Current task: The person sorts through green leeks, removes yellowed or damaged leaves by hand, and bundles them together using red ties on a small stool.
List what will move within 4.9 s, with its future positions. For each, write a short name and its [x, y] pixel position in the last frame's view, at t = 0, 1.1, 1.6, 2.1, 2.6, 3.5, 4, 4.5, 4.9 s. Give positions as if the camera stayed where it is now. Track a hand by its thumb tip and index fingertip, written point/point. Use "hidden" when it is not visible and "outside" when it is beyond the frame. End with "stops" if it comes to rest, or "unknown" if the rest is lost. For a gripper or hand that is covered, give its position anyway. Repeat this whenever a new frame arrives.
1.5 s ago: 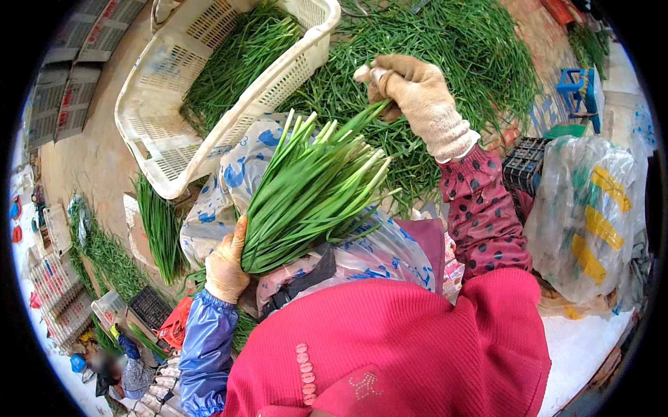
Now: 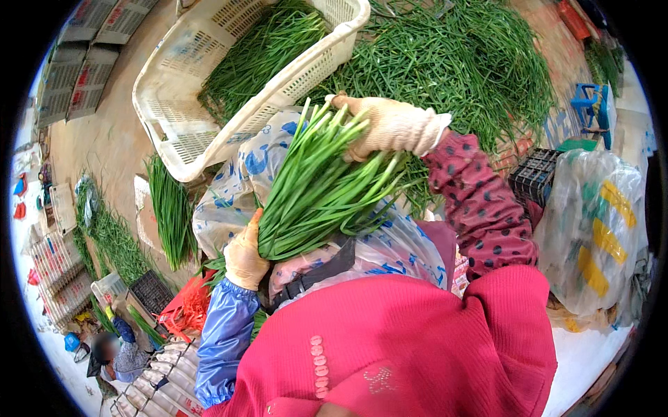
bunch of green leeks: [313, 190] [300, 178] [296, 176] [296, 173] [288, 174] [293, 179] [295, 183] [301, 186] [306, 183]
left hand: [272, 241]/[259, 208] [279, 241]/[275, 219] [279, 242]/[275, 220] [279, 244]/[279, 225] [270, 259]/[276, 237] [276, 259]/[279, 237] [276, 258]/[281, 237] [276, 264]/[282, 240] [286, 253]/[291, 231]
right hand: [354, 156]/[326, 112] [374, 144]/[379, 97] [354, 119]/[358, 111] [362, 156]/[354, 110] [402, 99]/[394, 89] [362, 129]/[354, 105] [358, 153]/[339, 146] [366, 143]/[354, 136] [399, 77]/[398, 56]

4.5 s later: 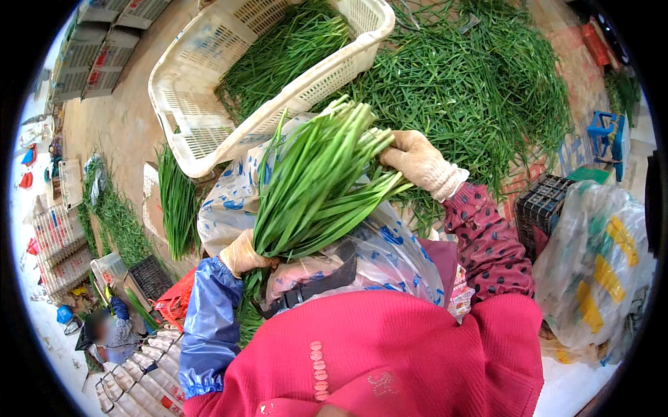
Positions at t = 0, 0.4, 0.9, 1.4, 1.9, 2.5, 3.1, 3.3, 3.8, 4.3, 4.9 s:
bunch of green leeks: [311, 193] [317, 191] [316, 197] [315, 193] [314, 190] [311, 190] [331, 215] [327, 215] [324, 230] [342, 223] [311, 224]
left hand: [277, 268]/[286, 244] [288, 259]/[296, 238] [287, 256]/[291, 236] [284, 259]/[290, 238] [281, 258]/[288, 239] [282, 258]/[287, 239] [270, 266]/[270, 229] [266, 278]/[268, 233] [205, 351]/[200, 276] [323, 258]/[332, 198] [294, 218]/[291, 188]
right hand: [381, 158]/[369, 150] [421, 95]/[422, 72] [379, 157]/[388, 138] [409, 98]/[410, 94] [395, 123]/[391, 112] [432, 122]/[429, 117] [356, 115]/[315, 113] [356, 104]/[293, 115] [345, 112]/[289, 157] [343, 86]/[308, 108] [329, 187]/[328, 157]

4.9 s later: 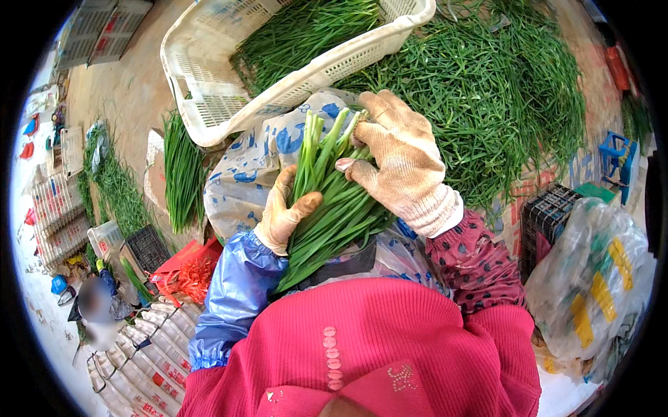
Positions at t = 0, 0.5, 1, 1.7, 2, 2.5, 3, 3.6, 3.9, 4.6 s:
bunch of green leeks: [332, 206] [335, 207] [345, 199] [336, 191] [325, 192] [327, 186] [341, 197] [332, 207] [338, 205] [340, 197]
left hand: [315, 199]/[310, 166] [327, 196]/[312, 163] [327, 196]/[313, 163] [331, 207]/[310, 157] [298, 182]/[304, 168] [309, 196]/[311, 175] [321, 192]/[325, 180] [308, 188]/[343, 191] [315, 180]/[319, 157] [358, 206]/[347, 167]
right hand: [356, 170]/[360, 137] [345, 157]/[342, 130] [498, 4]/outside [370, 115]/[366, 93] [441, 142]/[452, 116] [378, 153]/[378, 128] [456, 149]/[480, 112] [381, 173]/[352, 94] [380, 164]/[344, 99] [319, 177]/[310, 123]

